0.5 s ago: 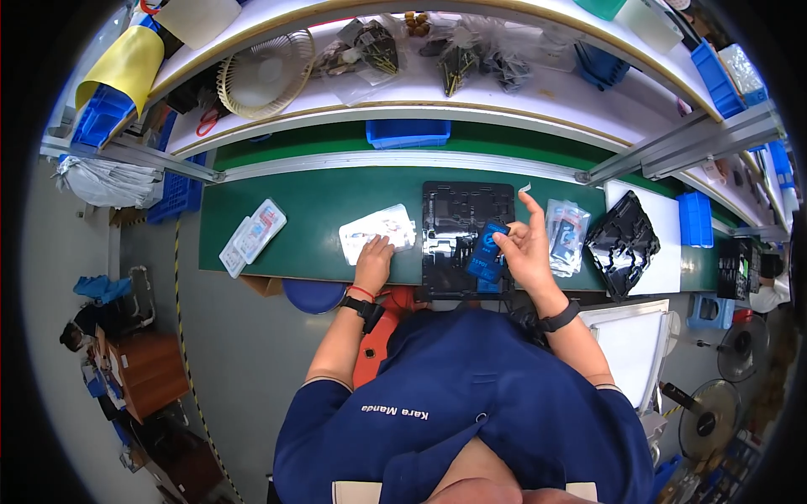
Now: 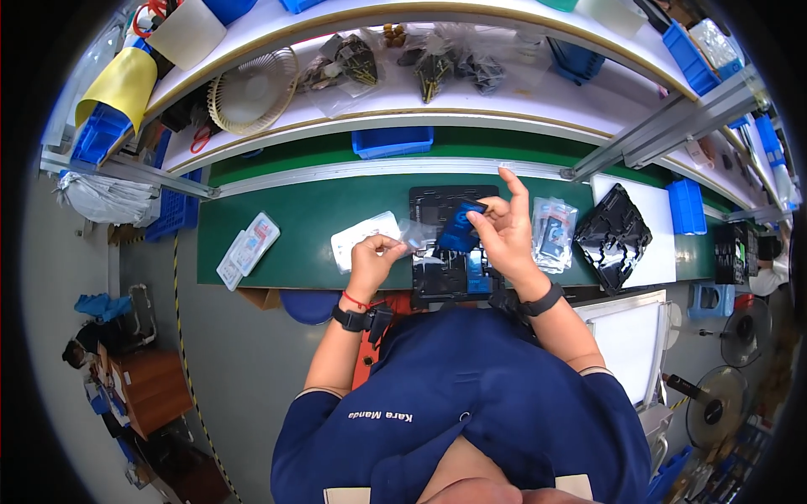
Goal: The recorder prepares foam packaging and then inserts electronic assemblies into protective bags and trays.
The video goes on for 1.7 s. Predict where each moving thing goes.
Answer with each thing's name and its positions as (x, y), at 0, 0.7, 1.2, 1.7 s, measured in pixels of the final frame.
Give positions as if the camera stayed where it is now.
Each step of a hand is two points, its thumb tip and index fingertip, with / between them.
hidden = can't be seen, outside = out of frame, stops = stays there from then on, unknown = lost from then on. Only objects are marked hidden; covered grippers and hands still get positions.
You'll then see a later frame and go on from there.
blue phone screen assembly: (460, 228) (453, 251) (444, 239) (464, 243)
clear protective bag: (412, 236) (443, 234) (433, 220) (454, 226)
left hand: (402, 248)/(398, 248) (412, 233)/(438, 225) (400, 210)/(429, 196) (424, 211)/(451, 201)
right hand: (472, 216)/(500, 172) (475, 239)/(501, 194) (456, 264)/(472, 256) (481, 250)/(483, 236)

